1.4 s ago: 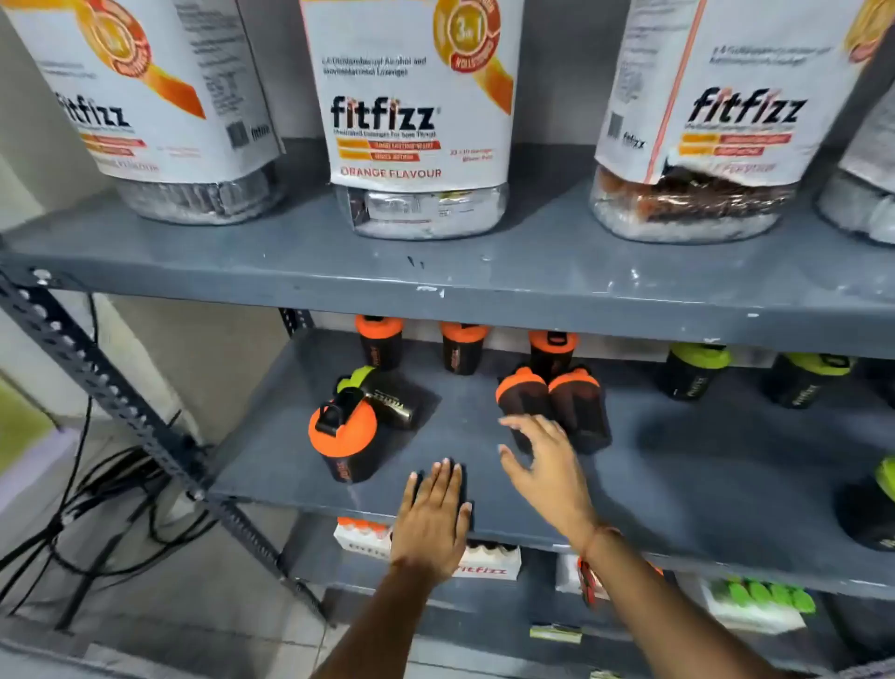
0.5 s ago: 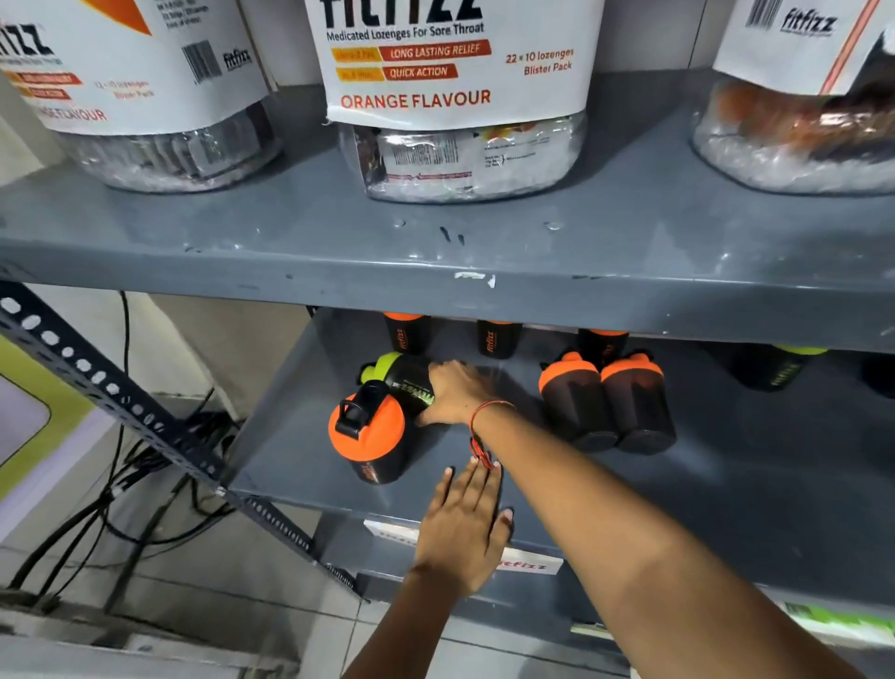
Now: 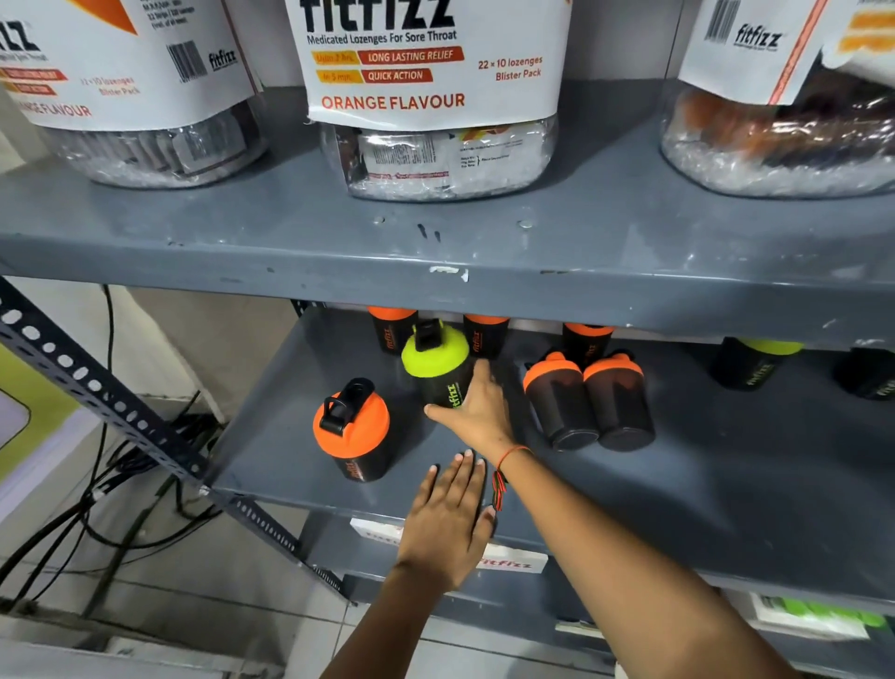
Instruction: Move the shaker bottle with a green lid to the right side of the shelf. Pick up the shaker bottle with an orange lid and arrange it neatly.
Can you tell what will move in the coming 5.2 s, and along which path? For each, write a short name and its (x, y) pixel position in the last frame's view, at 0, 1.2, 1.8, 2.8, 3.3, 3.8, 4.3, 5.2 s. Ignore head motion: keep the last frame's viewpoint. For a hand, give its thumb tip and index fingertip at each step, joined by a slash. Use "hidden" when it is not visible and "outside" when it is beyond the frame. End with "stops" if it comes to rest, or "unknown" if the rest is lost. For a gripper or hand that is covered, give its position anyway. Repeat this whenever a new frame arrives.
black shaker bottle with green lid: (441, 367) (470, 390) (481, 427) (857, 459) (865, 476) (852, 481) stops
left hand: (487, 506)/(478, 462) (488, 505)/(479, 461) (489, 510)/(481, 480) (503, 505)/(477, 459) (508, 509)/(482, 461) (509, 508)/(483, 461) (512, 477)/(476, 437) (512, 473)/(478, 435)
right hand: (425, 410)/(468, 374) (457, 418)/(470, 375) (466, 421)/(471, 411) (825, 477)/(838, 441) (846, 508)/(856, 458) (833, 520)/(848, 462) (793, 546)/(838, 533) (602, 401)/(620, 398)

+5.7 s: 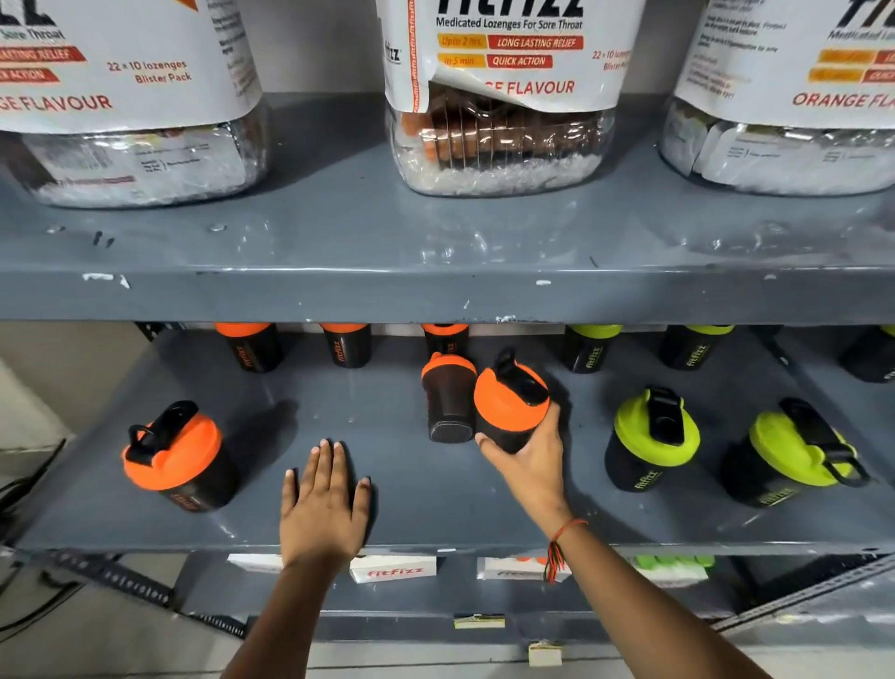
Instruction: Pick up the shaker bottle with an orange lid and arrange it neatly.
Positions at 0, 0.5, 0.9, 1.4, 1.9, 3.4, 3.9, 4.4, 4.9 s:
dark shaker bottle with orange lid: (510, 402) (505, 415) (496, 425) (517, 492) (512, 514) (342, 437) stops
dark shaker bottle with orange lid: (449, 396) (449, 396) (449, 396) (449, 396) (449, 396) (449, 396) (449, 396) (442, 397) (448, 377)
left hand: (360, 479)/(331, 442) (361, 479)/(331, 442) (360, 477)/(332, 442) (360, 482)/(333, 444) (360, 482)/(333, 444) (321, 500)/(299, 458) stops
right hand: (476, 439)/(523, 402) (469, 456)/(527, 407) (476, 451)/(491, 417) (542, 495)/(468, 467) (534, 534)/(454, 499) (355, 479)/(347, 421) (391, 475)/(390, 435) (419, 392)/(440, 399) (418, 392)/(469, 379)

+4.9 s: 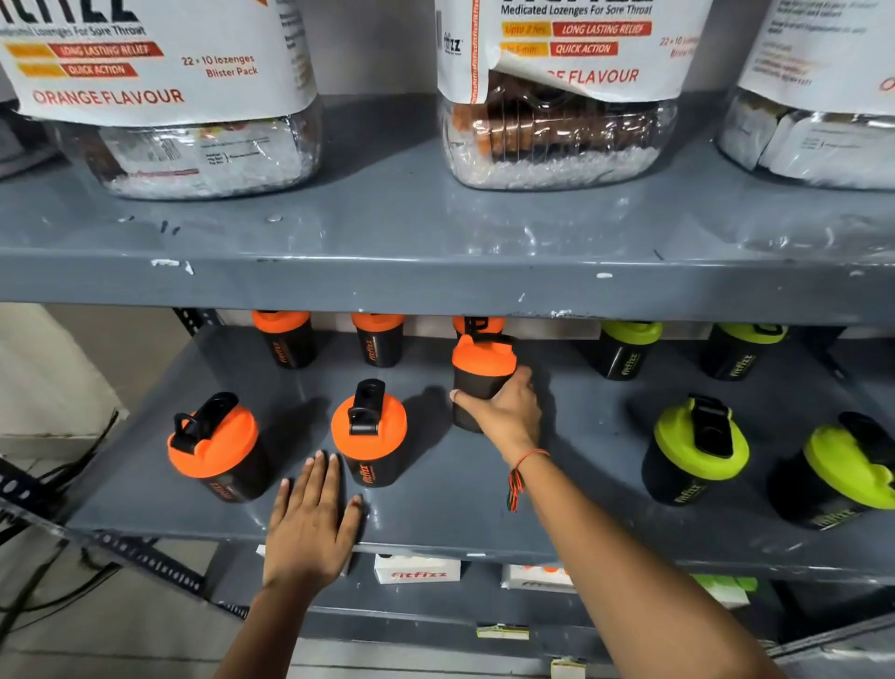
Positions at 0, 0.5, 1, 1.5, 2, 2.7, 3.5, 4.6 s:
dark shaker bottle with orange lid: (481, 378) (477, 391) (479, 388) (483, 431) (514, 466) (489, 447) (485, 442) (477, 452)
left hand: (355, 495)/(328, 457) (355, 495)/(330, 458) (356, 495)/(330, 457) (355, 495)/(329, 457) (355, 498)/(329, 456) (355, 498)/(330, 456) (374, 497)/(328, 443) (392, 486)/(351, 458)
right hand: (450, 392)/(502, 382) (445, 415)/(510, 393) (443, 413)/(505, 393) (480, 456)/(478, 424) (541, 514)/(502, 466) (502, 491)/(494, 433) (483, 501)/(498, 437) (452, 509)/(473, 442)

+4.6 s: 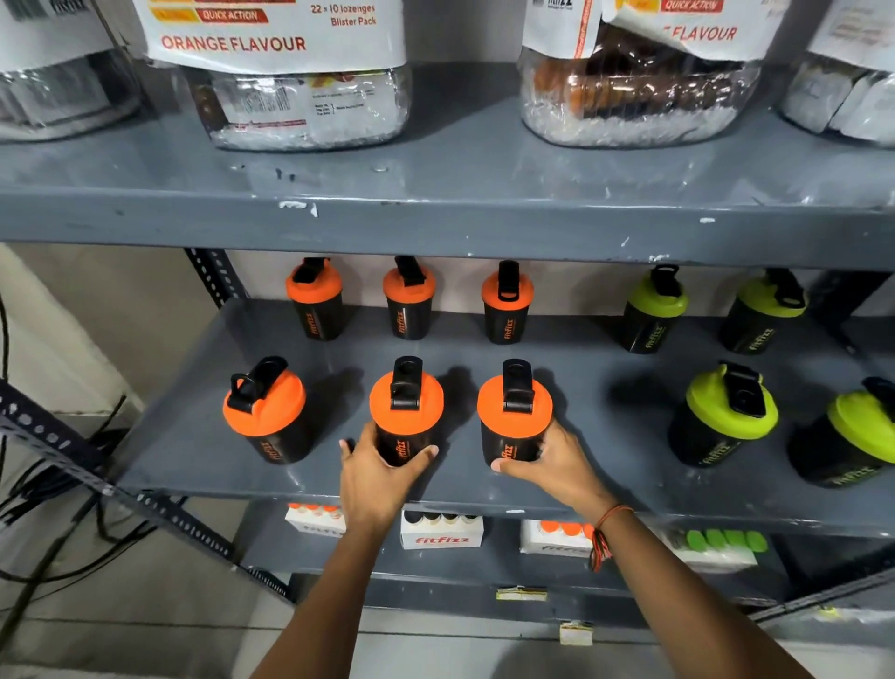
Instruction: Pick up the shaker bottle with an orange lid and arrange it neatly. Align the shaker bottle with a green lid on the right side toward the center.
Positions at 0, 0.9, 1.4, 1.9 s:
left hand: (437, 446)/(393, 422) (721, 495)/(647, 428) (755, 462)/(687, 427) (768, 472)/(685, 432)
right hand: (492, 469)/(509, 408) (814, 486)/(853, 496) (810, 476)/(855, 453) (814, 472)/(860, 452)

